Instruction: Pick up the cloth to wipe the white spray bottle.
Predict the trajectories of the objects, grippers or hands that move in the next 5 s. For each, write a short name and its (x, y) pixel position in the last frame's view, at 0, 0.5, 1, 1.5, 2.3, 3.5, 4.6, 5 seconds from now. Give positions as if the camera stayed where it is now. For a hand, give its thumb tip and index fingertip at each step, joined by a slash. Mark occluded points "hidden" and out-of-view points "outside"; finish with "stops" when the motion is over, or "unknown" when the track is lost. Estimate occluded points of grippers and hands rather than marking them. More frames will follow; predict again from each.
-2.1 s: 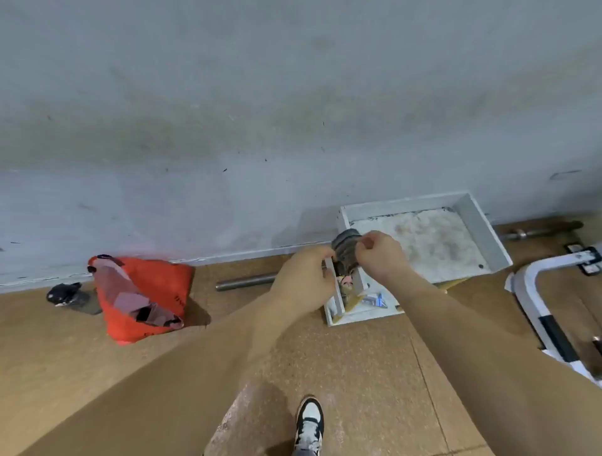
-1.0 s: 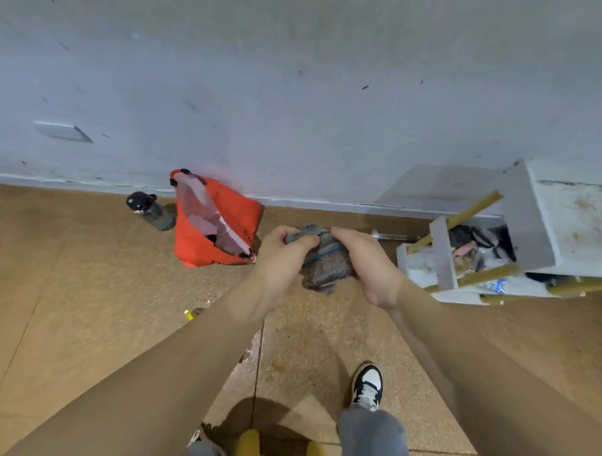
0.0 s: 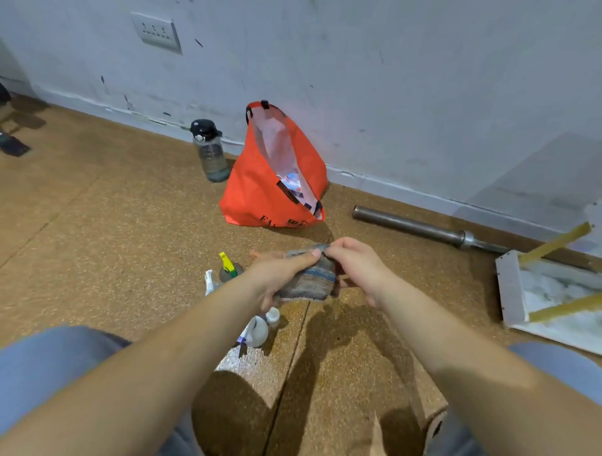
grey striped cloth: (312, 276) (305, 304) (288, 258) (240, 306) (258, 304) (374, 213) (387, 260) (357, 265)
white spray bottle with blue nozzle: (255, 331) (255, 331) (255, 331) (255, 331) (281, 346) (380, 256) (386, 287) (378, 275)
left hand: (325, 256)/(309, 267) (314, 274)/(308, 281) (287, 256)/(293, 261) (267, 258)/(256, 267) (290, 258)/(271, 269) (368, 190)/(387, 190) (394, 211)/(398, 238) (364, 201)/(374, 225)
right hand: (324, 252)/(322, 256) (322, 278)/(319, 272) (288, 280)/(275, 271) (223, 337)/(238, 333) (291, 340)/(301, 355) (413, 234)/(413, 232) (398, 248)/(397, 250) (411, 231)/(403, 215)

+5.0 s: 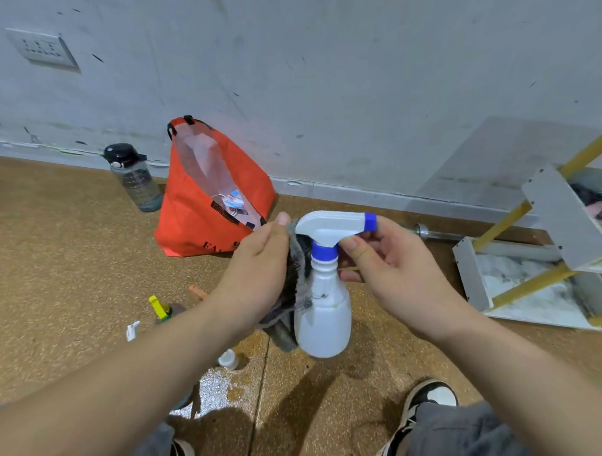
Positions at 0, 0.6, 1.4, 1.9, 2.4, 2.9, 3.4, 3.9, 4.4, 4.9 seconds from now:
grey striped cloth: (291, 293) (287, 308) (307, 226) (253, 334) (303, 255) (330, 275) (326, 274) (336, 272) (321, 265) (280, 329)
white spray bottle with blue nozzle: (324, 296) (332, 306) (312, 320) (305, 320) (336, 281) (341, 248) (340, 279) (343, 244) (332, 275) (325, 277)
left hand: (286, 214)/(305, 240) (312, 234)/(310, 239) (312, 234)/(312, 240) (301, 214)/(299, 242) (296, 233)/(306, 248) (345, 284)/(343, 255) (325, 260)/(329, 279) (334, 273)/(331, 273) (318, 251)/(329, 265) (318, 255)/(333, 277)
right hand: (345, 242)/(334, 224) (343, 246)/(332, 236) (332, 260)/(319, 245) (323, 253)/(331, 281) (364, 213)/(361, 240) (372, 200)/(369, 229) (376, 205)/(365, 232) (372, 210)/(361, 236) (367, 212)/(354, 239) (376, 207)/(360, 227)

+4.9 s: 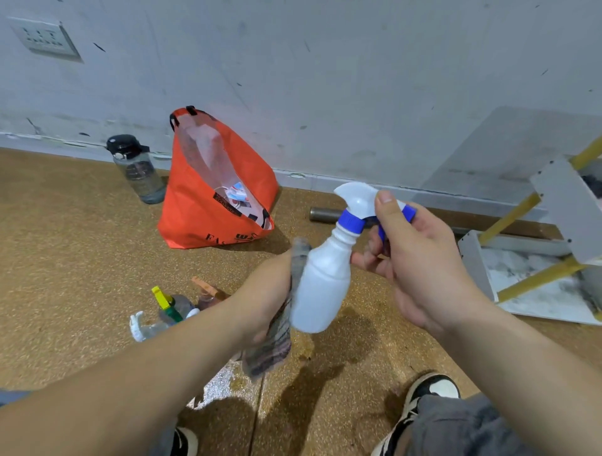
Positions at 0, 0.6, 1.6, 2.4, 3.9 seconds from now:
grey striped cloth: (282, 320) (291, 242) (317, 344) (287, 347) (312, 299)
white spray bottle with blue nozzle: (327, 268) (328, 258) (328, 262) (326, 275) (338, 253)
left hand: (321, 245)/(336, 268) (297, 236)/(308, 268) (312, 248)/(327, 270) (308, 235)/(322, 270) (325, 210)/(338, 240)
right hand: (381, 196)/(363, 217) (367, 199)/(359, 221) (390, 195)/(371, 214) (376, 204)/(359, 224) (320, 236)/(332, 250)

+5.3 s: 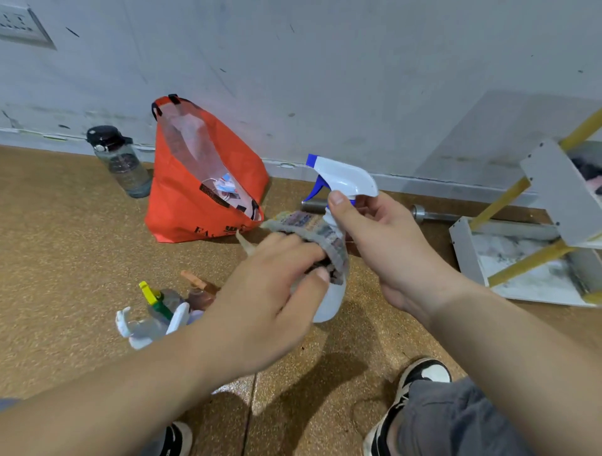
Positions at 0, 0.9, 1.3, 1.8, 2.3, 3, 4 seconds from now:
grey striped cloth: (315, 240) (312, 235) (293, 353) (296, 327) (275, 323) (277, 325) (286, 302)
white spray bottle with blue nozzle: (334, 254) (321, 266) (323, 268) (319, 254) (312, 249) (312, 262) (310, 233)
left hand: (325, 267)/(333, 272) (304, 234)/(318, 252) (308, 249)/(317, 266) (290, 237)/(321, 264) (286, 227)/(302, 255) (309, 221)/(325, 236) (267, 218)/(306, 259)
right hand: (331, 193)/(328, 198) (323, 215)/(323, 195) (321, 215)/(323, 202) (338, 206)/(340, 188) (340, 203)/(340, 186) (319, 218)/(319, 195) (348, 188)/(348, 172)

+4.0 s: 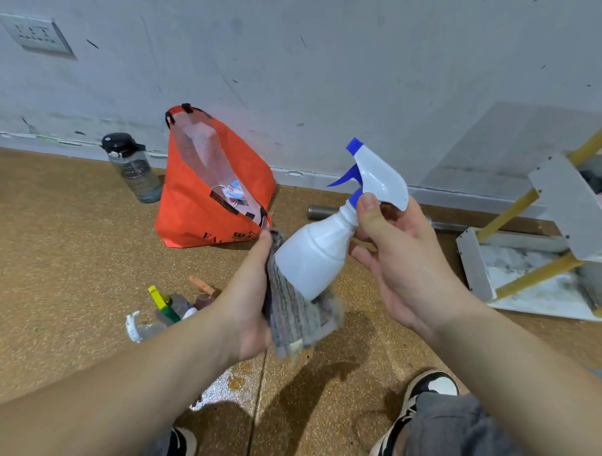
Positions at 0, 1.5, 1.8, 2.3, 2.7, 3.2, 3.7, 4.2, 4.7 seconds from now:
grey striped cloth: (296, 310) (328, 284) (323, 293) (314, 298) (295, 303) (320, 229) (288, 244) (283, 299) (300, 267)
white spray bottle with blue nozzle: (322, 243) (340, 244) (333, 252) (340, 250) (343, 248) (333, 270) (304, 272) (318, 304) (340, 270)
left hand: (279, 228)/(317, 268) (327, 249)/(332, 261) (302, 236)/(322, 247) (288, 255)/(327, 276) (267, 260)/(283, 274) (314, 252)/(327, 257) (320, 260)/(314, 239) (323, 263)/(330, 257) (310, 233)/(324, 236)
right hand: (361, 200)/(360, 184) (343, 213)/(343, 204) (335, 222)/(337, 212) (360, 210)/(359, 201) (377, 195)/(379, 190) (339, 220)/(341, 212) (317, 265)/(313, 244) (331, 222)/(332, 234) (342, 210)/(343, 229)

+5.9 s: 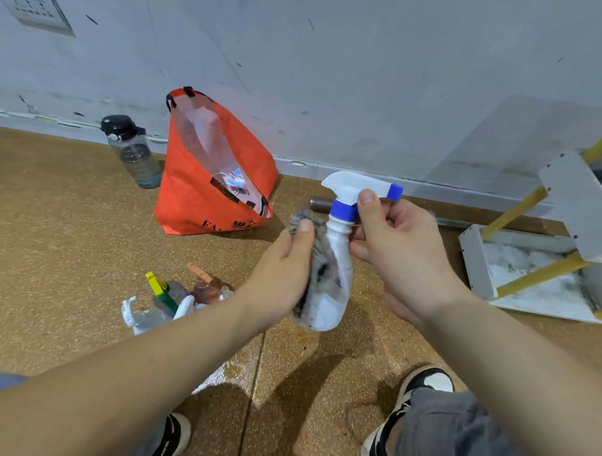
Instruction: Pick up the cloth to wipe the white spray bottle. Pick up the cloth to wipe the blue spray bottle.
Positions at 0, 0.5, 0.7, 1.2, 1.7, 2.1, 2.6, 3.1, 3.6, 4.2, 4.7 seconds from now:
grey striped cloth: (316, 268) (305, 292) (301, 295) (278, 295) (293, 323) (283, 318) (270, 328) (190, 401) (125, 314) (144, 335) (189, 274)
white spray bottle with blue nozzle: (337, 263) (339, 256) (333, 249) (348, 265) (358, 303) (346, 274) (348, 281) (348, 281) (348, 281) (348, 281) hidden
blue spray bottle with pink trigger: (143, 356) (143, 356) (143, 356) (143, 356) (143, 356) (143, 356) (143, 356) (143, 356) (143, 356) (163, 390) (263, 309)
left hand: (309, 220)/(324, 234) (291, 253)/(310, 266) (284, 256)/(313, 268) (278, 246)/(272, 267) (308, 289)/(292, 291) (295, 289)/(284, 296) (283, 298)/(268, 306) (206, 368)/(196, 385) (127, 327)/(109, 341) (154, 334)/(138, 332) (193, 246)/(186, 266)
right hand: (358, 187)/(347, 212) (380, 191)/(360, 205) (382, 186)/(362, 199) (365, 228)/(364, 241) (359, 290)/(364, 285) (349, 272)/(350, 267) (332, 309)/(337, 313) (213, 338)/(214, 340) (117, 377)/(138, 378) (183, 364)/(197, 383) (262, 291)/(282, 291)

